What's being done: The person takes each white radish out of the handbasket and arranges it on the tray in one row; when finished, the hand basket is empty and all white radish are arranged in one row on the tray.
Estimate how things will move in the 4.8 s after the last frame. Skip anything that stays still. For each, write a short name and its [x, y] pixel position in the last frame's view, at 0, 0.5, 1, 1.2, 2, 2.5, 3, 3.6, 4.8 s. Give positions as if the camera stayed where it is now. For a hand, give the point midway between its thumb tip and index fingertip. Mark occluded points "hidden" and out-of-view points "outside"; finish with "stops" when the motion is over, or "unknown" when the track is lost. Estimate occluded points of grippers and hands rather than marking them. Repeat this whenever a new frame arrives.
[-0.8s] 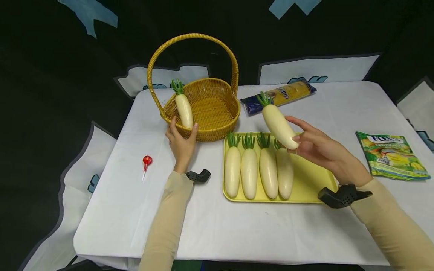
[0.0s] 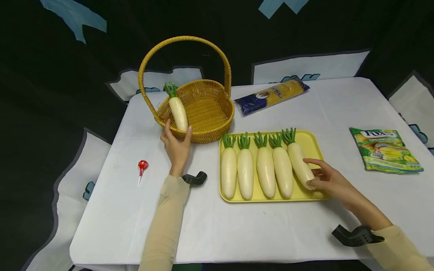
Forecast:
white radish with green leaves: [299, 163] [293, 164] [286, 167] stops
right hand: [299, 169] [288, 170] [271, 152] [256, 143] [189, 118] [180, 112] [180, 113] [179, 116] [176, 120]

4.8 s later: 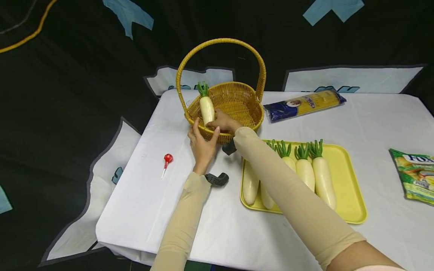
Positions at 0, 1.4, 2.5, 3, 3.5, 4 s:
white radish with green leaves: [207, 110] [218, 104] [316, 138] [348, 169] [342, 180] [342, 180]
left hand: [203, 123] [203, 122] [204, 122] [203, 122] [203, 123] [211, 136]
right hand: [205, 118] [217, 112] [316, 143] [349, 174] [343, 183] [345, 179]

